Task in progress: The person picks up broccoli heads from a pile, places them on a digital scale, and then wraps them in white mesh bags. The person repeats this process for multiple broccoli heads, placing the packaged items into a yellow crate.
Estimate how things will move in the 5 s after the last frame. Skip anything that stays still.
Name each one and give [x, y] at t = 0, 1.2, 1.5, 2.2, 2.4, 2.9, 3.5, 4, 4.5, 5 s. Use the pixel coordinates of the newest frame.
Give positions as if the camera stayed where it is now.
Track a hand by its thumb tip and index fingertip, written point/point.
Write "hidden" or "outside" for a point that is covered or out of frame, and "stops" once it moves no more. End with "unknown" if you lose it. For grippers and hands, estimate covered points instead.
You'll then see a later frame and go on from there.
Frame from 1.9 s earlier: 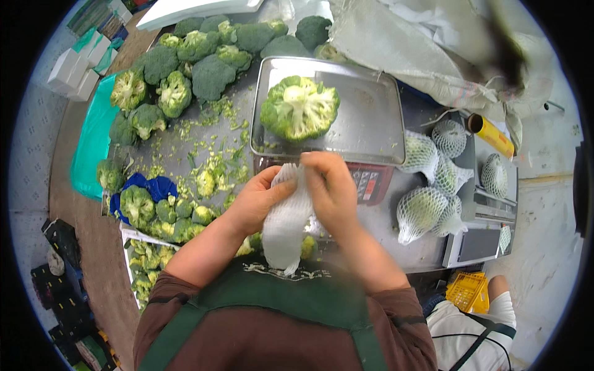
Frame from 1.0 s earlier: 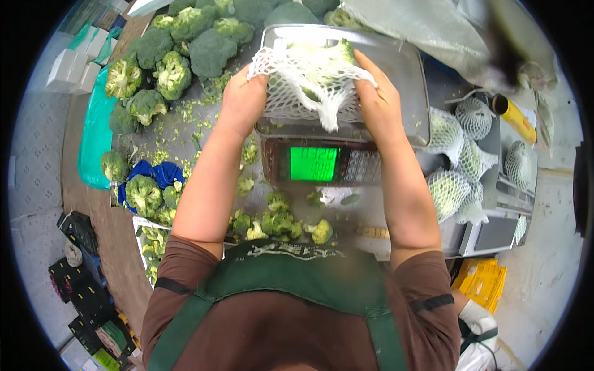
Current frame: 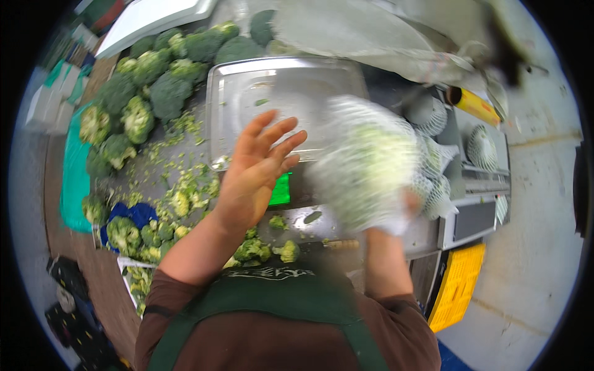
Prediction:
broccoli head: [371, 165] [450, 160] stops
broccoli head: [123, 234] [123, 234] [126, 233] [158, 199] [200, 188] [214, 226] [260, 233] [311, 221] [324, 211] [283, 117]
blue cloth: [135, 214] [135, 214] [135, 214] [135, 214] [135, 214] [133, 225] [248, 87] [338, 112] [172, 113] [141, 205]
white foam mesh sleeve: [366, 167] [451, 165] stops
left hand: [276, 160]/[275, 113] [164, 192]/[156, 178] [126, 223]/[110, 219] [141, 203]/[157, 186] [145, 209]/[134, 188] [126, 233]/[116, 226] [242, 102]/[241, 83] [331, 146]/[334, 136] [114, 143]/[112, 136] [137, 234]/[119, 226]
right hand: [401, 184]/[375, 155] [359, 108]/[361, 92] [268, 201]/[243, 180] [183, 206]/[181, 154] [219, 187]/[220, 144] [234, 230]/[228, 187] [287, 244]/[280, 187] [333, 240]/[333, 187] [353, 226]/[355, 171] [311, 104]/[321, 90]

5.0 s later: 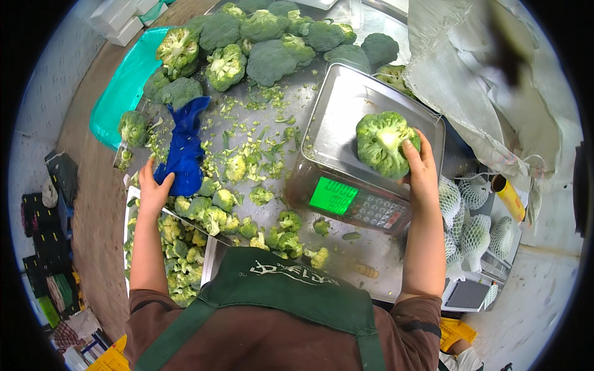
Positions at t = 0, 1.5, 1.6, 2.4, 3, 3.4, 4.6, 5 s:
broccoli head: [386, 144] [388, 146] [388, 146] [388, 146] [388, 146] [388, 146] [359, 258] [449, 296]
white foam mesh sleeve: hidden [485, 82] [480, 74] [350, 211] [329, 223] [356, 232] [358, 258] [452, 287]
left hand: [169, 175]/[153, 159] [239, 155]/[236, 130] [236, 155]/[233, 130] [372, 190]/[383, 168] [341, 165]/[353, 183] [337, 237]/[359, 215] [371, 255]/[380, 245] [348, 246]/[357, 232]
right hand: [407, 144]/[412, 133] [491, 85]/[494, 80] [485, 76]/[489, 73] [363, 228]/[390, 203] [365, 211]/[366, 195] [365, 241]/[367, 230] [399, 279]/[379, 246] [450, 310]/[450, 294]

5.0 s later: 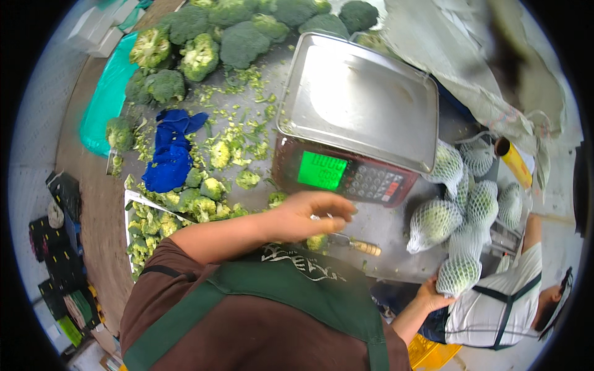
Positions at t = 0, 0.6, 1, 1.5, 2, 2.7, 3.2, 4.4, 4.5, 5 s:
broccoli head: [459, 274] [443, 271] stops
broccoli head: [165, 85] [164, 83] [190, 80] [370, 109] [370, 106] [409, 104] [409, 104] [381, 94] [371, 117] [358, 188]
white foam mesh sleeve: [461, 264] [443, 273] stops
white foam mesh sleeve: hidden hidden hidden hidden hidden [346, 112] [306, 195] [362, 110] [361, 128] [335, 194]
left hand: [340, 224]/[350, 209] [183, 86]/[163, 72] [166, 82]/[164, 74] [348, 92]/[339, 84] [345, 98]/[330, 80] [360, 75]/[365, 43] [326, 140]/[338, 114] [332, 73]/[337, 67] [327, 66]/[337, 72] [310, 143]/[343, 141]
right hand: [460, 289]/[459, 272] [476, 273]/[484, 274] [411, 204]/[427, 187] [397, 102]/[388, 96] [499, 30]/[501, 37] [381, 95]/[392, 48] [336, 161]/[341, 148] [401, 132]/[412, 105] [407, 139]/[410, 121] [402, 193]/[411, 153]

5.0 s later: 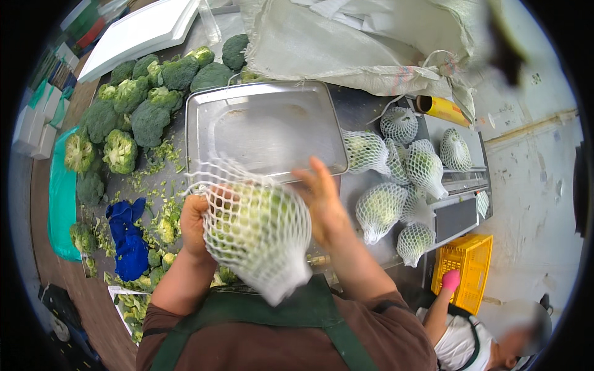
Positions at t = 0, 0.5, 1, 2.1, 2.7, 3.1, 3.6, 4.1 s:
broccoli head: [257, 225] [393, 120] [387, 116] [348, 99] stops
broccoli head: [149, 122] [149, 122] [146, 119] [247, 151] stops
white foam mesh sleeve: [257, 232] [395, 120] [388, 116] [348, 99] stops
white foam mesh sleeve: hidden hidden hidden hidden [208, 195] [252, 268] [279, 273] [263, 231]
left hand: [212, 202]/[238, 186] [233, 171]/[235, 144] [162, 132]/[147, 108] [205, 128]/[211, 115] [183, 98]/[183, 58] [236, 192]/[238, 174] [266, 267]/[277, 260] [228, 226]/[233, 214]
right hand: [309, 207]/[310, 162] [412, 124]/[420, 121] [385, 104]/[389, 94] [344, 18]/[345, 17] [215, 106]/[211, 66] [252, 181]/[243, 169] [291, 215]/[284, 202] [285, 227]/[276, 214]

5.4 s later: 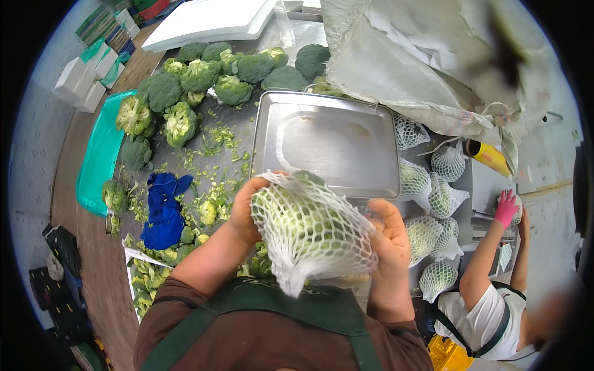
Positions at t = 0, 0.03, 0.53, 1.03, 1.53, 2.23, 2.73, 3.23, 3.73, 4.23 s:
broccoli head: [304, 223] [306, 226] [344, 215] [463, 184] [462, 183] stops
broccoli head: [180, 123] [180, 123] [180, 123] [177, 122] [233, 108] [319, 135] stops
white foam mesh sleeve: [309, 232] [309, 235] [347, 217] [464, 184] stops
white foam mesh sleeve: hidden hidden hidden hidden hidden [440, 47] [335, 245] [253, 266] [267, 281] [295, 292]
white foam mesh sleeve: hidden hidden hidden hidden hidden hidden [354, 182] [349, 204] [332, 211] [332, 211]
left hand: [274, 184]/[299, 179] [279, 187]/[304, 186] [301, 182]/[320, 184] [210, 127]/[190, 107] [225, 141]/[220, 114] [270, 148]/[267, 111] [319, 238]/[331, 198] [266, 239]/[265, 201] [285, 262]/[295, 251] [247, 286]/[277, 260]
right hand: [374, 222]/[372, 195] [373, 216]/[375, 191] [398, 226]/[376, 198] [482, 198]/[479, 195] [446, 104]/[450, 93] [451, 50]/[452, 44] [350, 209]/[374, 180] [285, 236]/[285, 220] [298, 250]/[300, 231] [311, 267]/[301, 245]

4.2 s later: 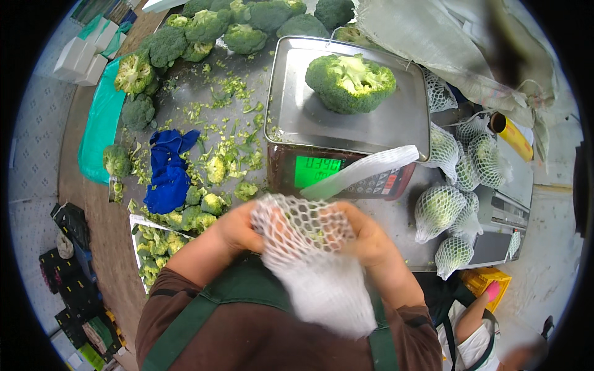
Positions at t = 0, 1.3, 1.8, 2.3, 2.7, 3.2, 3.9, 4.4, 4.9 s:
broccoli head: [350, 83] [472, 159] [486, 161] stops
broccoli head: [165, 46] [165, 46] [165, 46] [163, 41] [178, 37] [338, 91] [329, 104] stops
white foam mesh sleeve: [314, 260] [472, 159] [486, 162] stops
white foam mesh sleeve: [362, 170] [362, 170] [330, 220] [278, 217] stops
white foam mesh sleeve: hidden hidden hidden hidden hidden hidden [393, 44] [275, 182] [230, 156]
left hand: [261, 255]/[296, 224] [378, 144]/[376, 90] [292, 223]/[309, 204] [183, 62]/[180, 29] [162, 47]/[163, 40] [319, 88]/[306, 70] [281, 46]/outside [265, 123]/[268, 67] [222, 134]/[216, 98]
right hand: [335, 233]/[325, 207] [490, 180]/[477, 151] [499, 180]/[509, 187] [460, 142]/[471, 131] [463, 113]/[467, 100] [460, 27]/[460, 25] [414, 16]/outside [296, 123]/[301, 107] [376, 142]/[384, 134]

